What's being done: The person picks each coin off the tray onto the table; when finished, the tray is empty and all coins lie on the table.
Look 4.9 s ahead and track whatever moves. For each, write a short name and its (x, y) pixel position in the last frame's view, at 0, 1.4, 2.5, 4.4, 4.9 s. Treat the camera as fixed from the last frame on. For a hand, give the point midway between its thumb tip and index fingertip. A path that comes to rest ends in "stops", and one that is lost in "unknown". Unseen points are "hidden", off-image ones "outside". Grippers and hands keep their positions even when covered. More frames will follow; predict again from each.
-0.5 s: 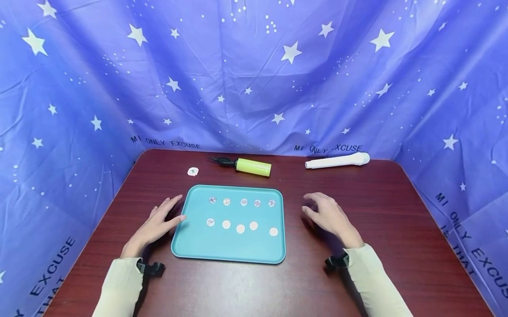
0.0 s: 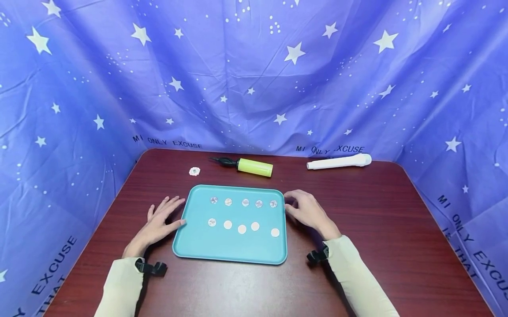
right hand: (288, 202) (276, 206) (278, 202) (275, 208) (275, 206)

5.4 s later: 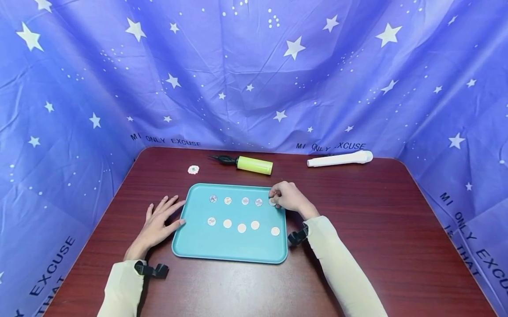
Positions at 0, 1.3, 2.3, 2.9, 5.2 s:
silver coin: (273, 202) (298, 203) stops
right hand: (275, 201) (304, 202) (301, 202) (302, 202) (259, 200)

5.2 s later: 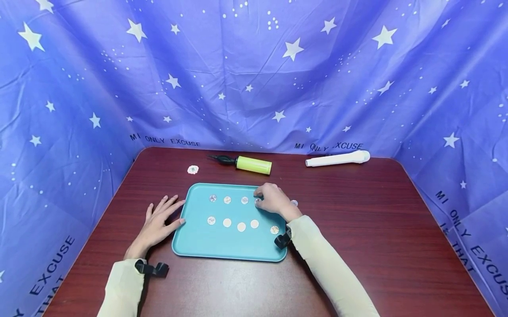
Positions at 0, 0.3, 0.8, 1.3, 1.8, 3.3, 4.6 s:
silver coin: (258, 202) (257, 201) (257, 202) (257, 202) (259, 202) (289, 198) (307, 204)
right hand: (258, 199) (258, 202) (259, 201) (258, 204) (261, 202) (295, 196) (313, 203)

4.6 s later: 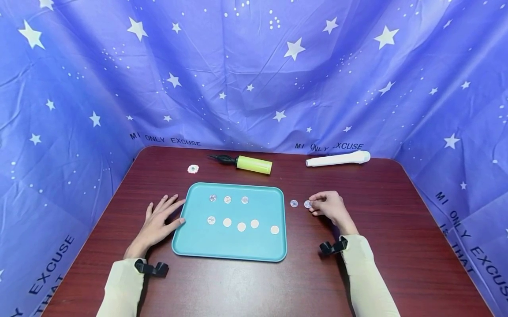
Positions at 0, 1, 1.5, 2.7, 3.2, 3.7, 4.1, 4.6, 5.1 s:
right hand: (314, 203) (313, 202) (315, 198) (272, 192) (259, 199) (248, 198) (249, 203) stops

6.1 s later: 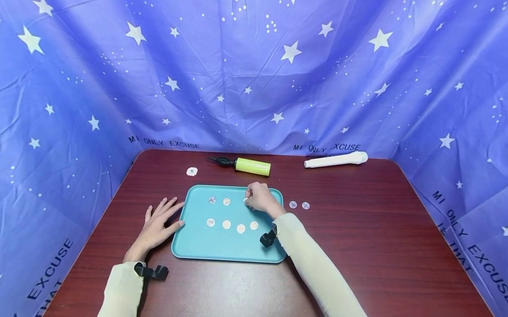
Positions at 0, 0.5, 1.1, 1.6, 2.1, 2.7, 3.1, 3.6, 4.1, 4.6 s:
silver coin: (246, 202) (250, 203) (262, 199) (282, 197) (302, 197) (316, 203) stops
right hand: (249, 202) (252, 201) (266, 197) (287, 196) (309, 197) (322, 202) stops

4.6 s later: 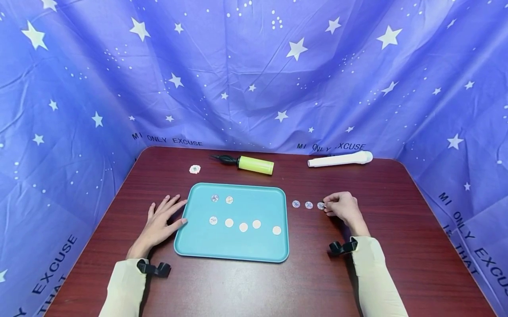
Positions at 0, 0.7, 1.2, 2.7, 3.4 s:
right hand: (329, 204) (316, 191) (286, 192) (240, 199) (229, 198)

